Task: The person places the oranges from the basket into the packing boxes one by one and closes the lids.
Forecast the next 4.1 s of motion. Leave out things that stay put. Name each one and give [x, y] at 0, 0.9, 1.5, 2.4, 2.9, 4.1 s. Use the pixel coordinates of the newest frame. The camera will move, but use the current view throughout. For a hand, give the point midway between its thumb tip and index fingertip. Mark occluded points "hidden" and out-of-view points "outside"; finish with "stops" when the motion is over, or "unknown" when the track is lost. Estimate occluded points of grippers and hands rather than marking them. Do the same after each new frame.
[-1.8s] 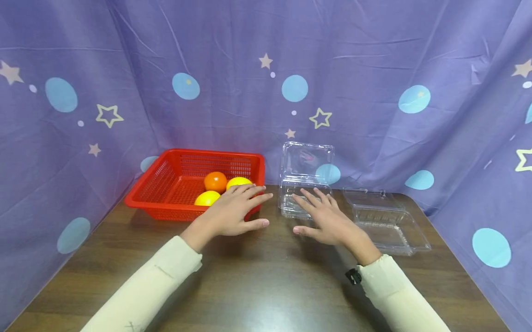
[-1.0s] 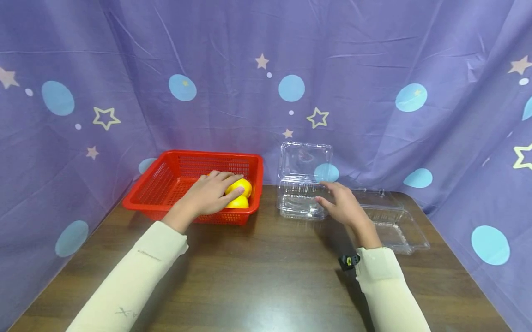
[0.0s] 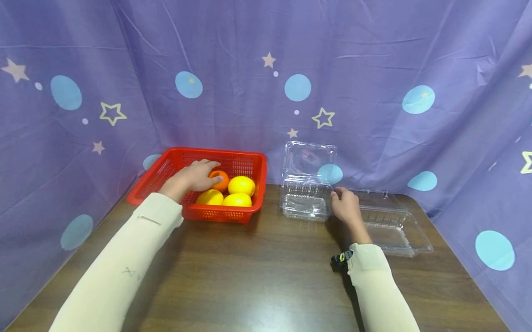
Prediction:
dark orange fruit: [219, 181] [221, 180] [223, 179] [227, 172] [235, 161] [289, 175]
left hand: [215, 172] [218, 175] [222, 180] [226, 174] [235, 164] [291, 179]

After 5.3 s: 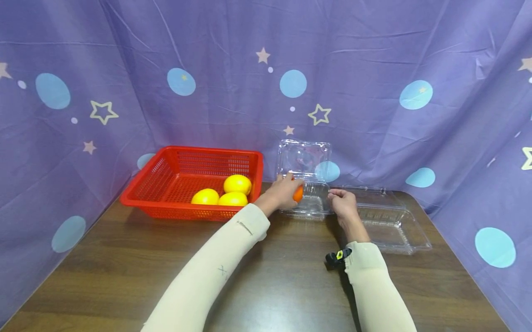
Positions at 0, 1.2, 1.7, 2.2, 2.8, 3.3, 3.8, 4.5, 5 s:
yellow citrus fruit: [238, 185] [238, 185] [238, 185] [238, 185] [238, 185] [244, 185] [245, 186] [246, 169] [257, 162]
left hand: [295, 194] [296, 193] [284, 181] [260, 166] [243, 174] [243, 184] [243, 185] [246, 171] [257, 163]

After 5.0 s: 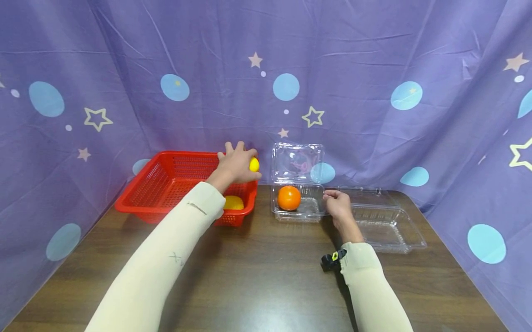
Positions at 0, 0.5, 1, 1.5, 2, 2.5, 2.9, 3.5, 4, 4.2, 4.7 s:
yellow citrus fruit: [251, 165] [272, 168] [294, 177] [310, 188] [314, 195] [315, 200] stops
left hand: [252, 166] [273, 169] [296, 181] [312, 190] [313, 199] [313, 201] [312, 203] [302, 185] [284, 167] [279, 164] [273, 164]

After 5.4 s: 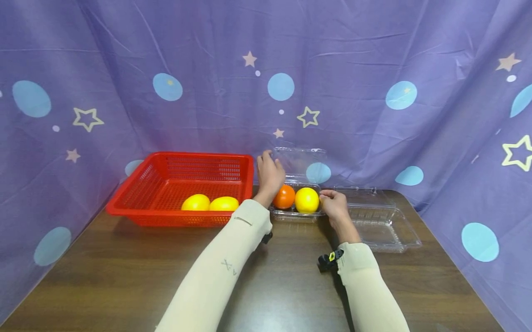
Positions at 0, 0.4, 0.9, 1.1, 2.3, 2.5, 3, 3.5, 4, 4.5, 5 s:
clear plastic clamshell box: [298, 185] [297, 187] [296, 188] [296, 189] [296, 200] stops
left hand: [268, 155] [269, 155] [267, 160] [267, 162] [267, 189] [267, 193] [266, 208] [264, 211] [265, 208] stops
right hand: [315, 195] [315, 195] [315, 194] [316, 192] [317, 190] [316, 192] [317, 205] [313, 213] stops

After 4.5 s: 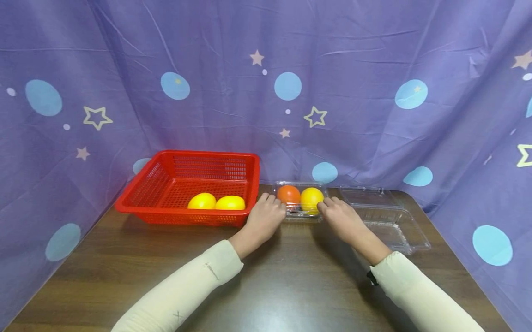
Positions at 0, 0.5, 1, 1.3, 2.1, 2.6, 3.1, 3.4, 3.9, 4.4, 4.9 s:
dark orange fruit: [288, 196] [288, 196] [288, 196] [288, 196] [288, 196] [288, 196] [289, 195] [290, 193] [289, 188] stops
yellow citrus fruit: [312, 200] [312, 200] [312, 200] [312, 200] [312, 200] [312, 200] [310, 200] [310, 197] [309, 192] stops
clear plastic clamshell box: [301, 200] [300, 200] [300, 200] [300, 200] [300, 200] [300, 200] [301, 199] [301, 196] [300, 191] stops
left hand: [272, 208] [273, 208] [272, 209] [272, 209] [272, 208] [276, 212] [281, 203] [282, 202] [282, 197] [282, 193] [281, 192]
right hand: [320, 212] [320, 213] [320, 214] [319, 214] [320, 215] [315, 212] [310, 206] [309, 204] [308, 198] stops

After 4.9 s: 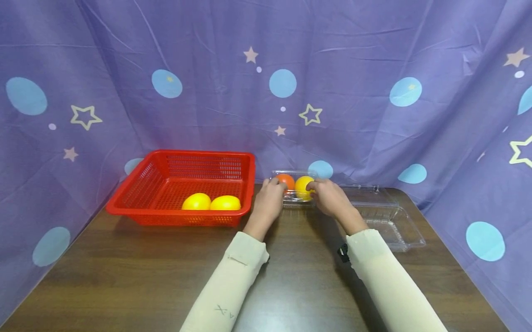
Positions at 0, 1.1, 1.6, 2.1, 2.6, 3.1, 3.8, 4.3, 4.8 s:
right hand: [303, 194] [321, 191] [352, 190] [379, 193] [391, 198] [385, 205] stops

